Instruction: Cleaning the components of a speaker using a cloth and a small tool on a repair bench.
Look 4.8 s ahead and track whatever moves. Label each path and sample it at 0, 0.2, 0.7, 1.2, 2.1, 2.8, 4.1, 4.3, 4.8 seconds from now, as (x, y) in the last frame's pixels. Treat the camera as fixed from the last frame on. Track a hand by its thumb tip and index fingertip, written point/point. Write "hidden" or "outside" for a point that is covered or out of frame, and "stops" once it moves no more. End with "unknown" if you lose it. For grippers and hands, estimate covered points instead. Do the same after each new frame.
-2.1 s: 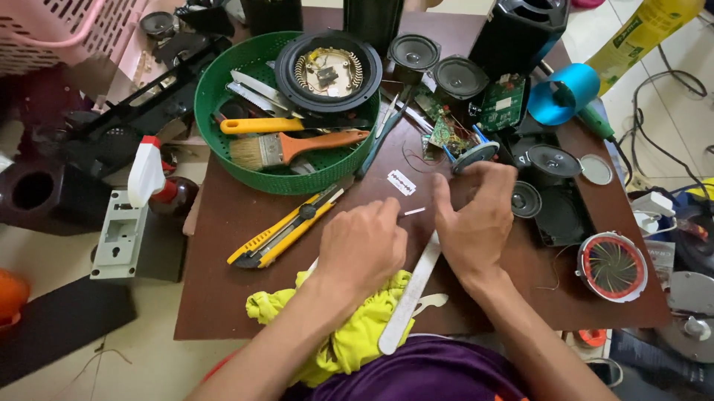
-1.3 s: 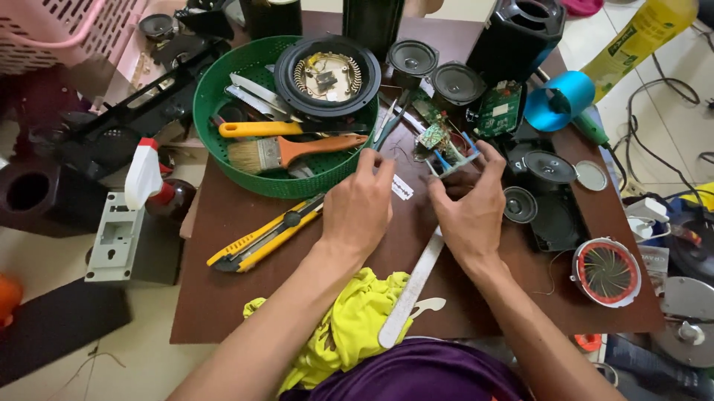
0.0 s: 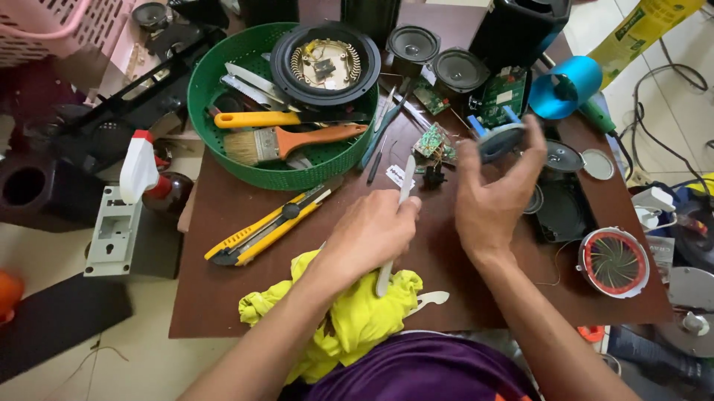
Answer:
round grey speaker part with blue posts: (499, 137) (476, 131) (421, 154) (435, 158) (440, 161) (437, 158) (441, 156) (445, 152) (440, 156)
long white nail file: (397, 223) (403, 222) (375, 157) (373, 180) (393, 144) (394, 180) (391, 173) (386, 175) (385, 166)
left hand: (416, 202)/(406, 229) (414, 218)/(403, 219) (373, 176)/(384, 169) (376, 198)/(371, 165) (403, 166)/(389, 126) (389, 214)/(397, 183) (391, 203)/(391, 173) stops
right hand: (464, 145)/(531, 116) (484, 123)/(487, 109) (404, 177)/(441, 127) (414, 180)/(456, 131) (465, 150)/(461, 136) (409, 166)/(443, 144) (416, 159)/(446, 144) (420, 155)/(450, 142) (416, 164)/(446, 149)

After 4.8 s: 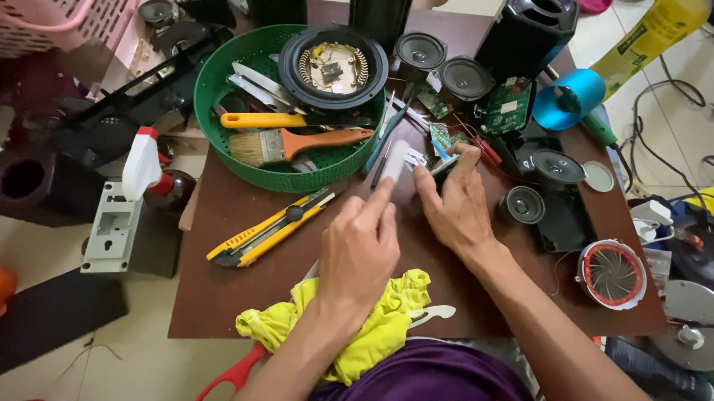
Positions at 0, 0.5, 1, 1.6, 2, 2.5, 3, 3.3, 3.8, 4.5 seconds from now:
round grey speaker part with blue posts: (444, 163) (446, 160) (443, 159) (445, 144) (443, 152) (438, 151) stops
long white nail file: (390, 172) (403, 168) (402, 179) (399, 161) (410, 165) (402, 177) (409, 168) (400, 167) stops
left hand: (390, 211)/(391, 180) (400, 203)/(407, 179) (397, 218)/(404, 188) (399, 199)/(402, 167) (404, 202)/(409, 171) (397, 212)/(400, 180) (405, 204)/(409, 176) (402, 200)/(402, 175) (399, 207)/(400, 179) (411, 217)/(412, 185)
right hand: (420, 169)/(450, 156) (421, 165)/(453, 152) (422, 163)/(448, 152) (444, 144)/(447, 130) (445, 147)/(442, 145) (439, 148)/(441, 142) (430, 150)/(440, 144) stops

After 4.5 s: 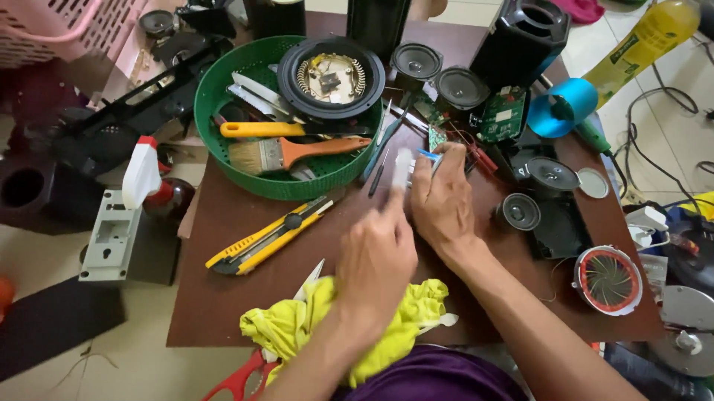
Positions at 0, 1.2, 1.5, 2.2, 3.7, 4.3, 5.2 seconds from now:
long white nail file: (398, 178) (390, 182) (395, 182) (387, 190) (389, 194) (393, 196) (395, 185)
left hand: (408, 222)/(408, 191) (392, 217)/(393, 192) (397, 222)/(399, 197) (386, 228)/(391, 204) (385, 225)/(389, 199) (390, 231)/(394, 206) (390, 226)/(391, 192)
right hand: (424, 156)/(435, 152) (420, 164)/(432, 153) (418, 164)/(431, 155) (417, 171)/(428, 162) (424, 175)/(433, 158) (424, 170)/(433, 152) (427, 167)/(437, 150)

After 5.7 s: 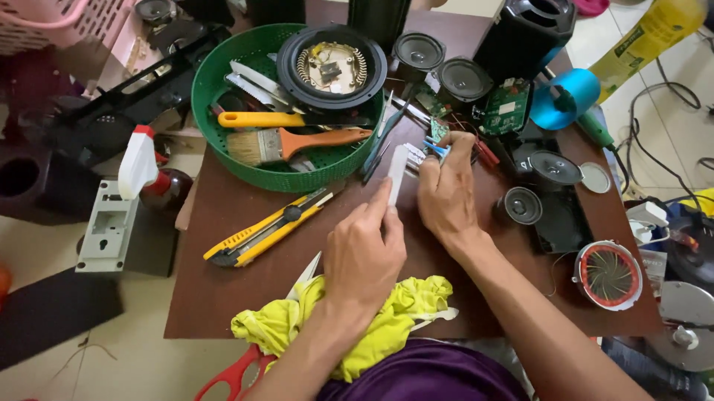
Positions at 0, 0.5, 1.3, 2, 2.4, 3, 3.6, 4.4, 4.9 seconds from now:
round grey speaker part with blue posts: (440, 153) (433, 156) (430, 156) (443, 148) (443, 147) (446, 148) (433, 161) (422, 173) (421, 174)
long white nail file: (395, 176) (402, 172) (398, 167) (397, 182) (399, 188) (381, 171) (384, 167) (390, 180) (390, 186)
left hand: (391, 211)/(391, 179) (399, 208)/(400, 178) (399, 203)/(399, 175) (393, 224)/(397, 192) (392, 234)/(399, 200) (380, 216)/(380, 183) (382, 209)/(382, 179) (386, 215)/(390, 188) (383, 228)/(390, 199)
right hand: (433, 160)/(442, 143) (428, 163)/(435, 147) (425, 167)/(432, 148) (437, 162)/(446, 141) (438, 156)/(444, 140) (442, 157)/(450, 140) (402, 171)/(445, 133) (415, 202)/(428, 135) (400, 200)/(428, 146)

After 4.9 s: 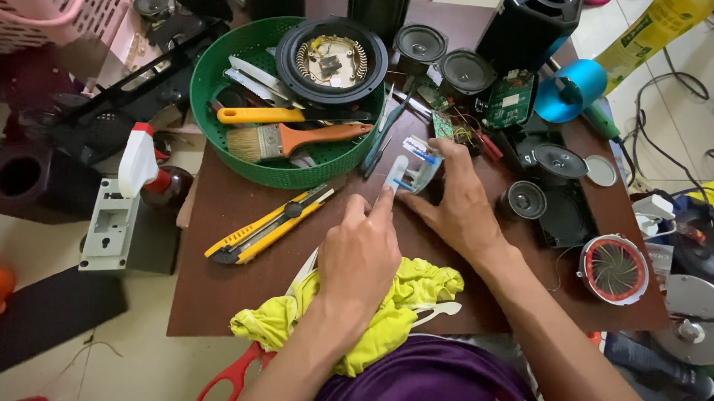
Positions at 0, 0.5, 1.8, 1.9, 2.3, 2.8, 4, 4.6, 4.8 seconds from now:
long white nail file: (392, 182) (390, 184) (385, 182) (385, 182) (381, 173) (391, 171) (395, 167) (398, 166) (408, 154)
left hand: (385, 224)/(392, 195) (384, 229)/(389, 200) (379, 219)/(382, 195) (378, 219)/(382, 195) (375, 209)/(379, 182) (384, 209)/(389, 183) (390, 204)/(394, 175) (393, 214)/(399, 182) (405, 206)/(409, 171)
right hand: (402, 196)/(430, 141) (401, 195)/(430, 134) (400, 211)/(413, 145) (412, 196)/(415, 143) (407, 196)/(428, 137) (404, 208)/(421, 146) (435, 176)/(434, 148) (435, 175)/(435, 171) (431, 176)/(434, 176)

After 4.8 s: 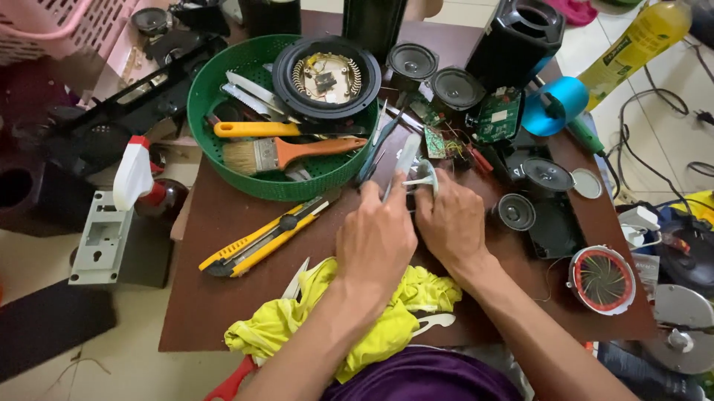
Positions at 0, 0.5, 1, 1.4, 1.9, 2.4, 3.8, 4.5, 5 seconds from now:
long white nail file: (403, 165) (392, 178) (400, 164) (400, 180) (399, 173) (395, 181) (387, 175) (385, 164) (388, 169)
left hand: (400, 215)/(404, 181) (388, 229)/(391, 194) (397, 216)/(401, 179) (396, 233)/(401, 192) (395, 226)/(398, 187) (387, 237)/(394, 196) (383, 230)/(389, 192) (392, 211)/(389, 178) (380, 213)/(388, 190)
right hand: (425, 185)/(428, 185) (422, 183)/(425, 183) (418, 184)/(422, 186) (422, 184)/(426, 186) (420, 186)/(427, 191) (431, 184)/(434, 195) (421, 183)/(424, 177) (418, 188)/(422, 179) (415, 185)/(417, 164)

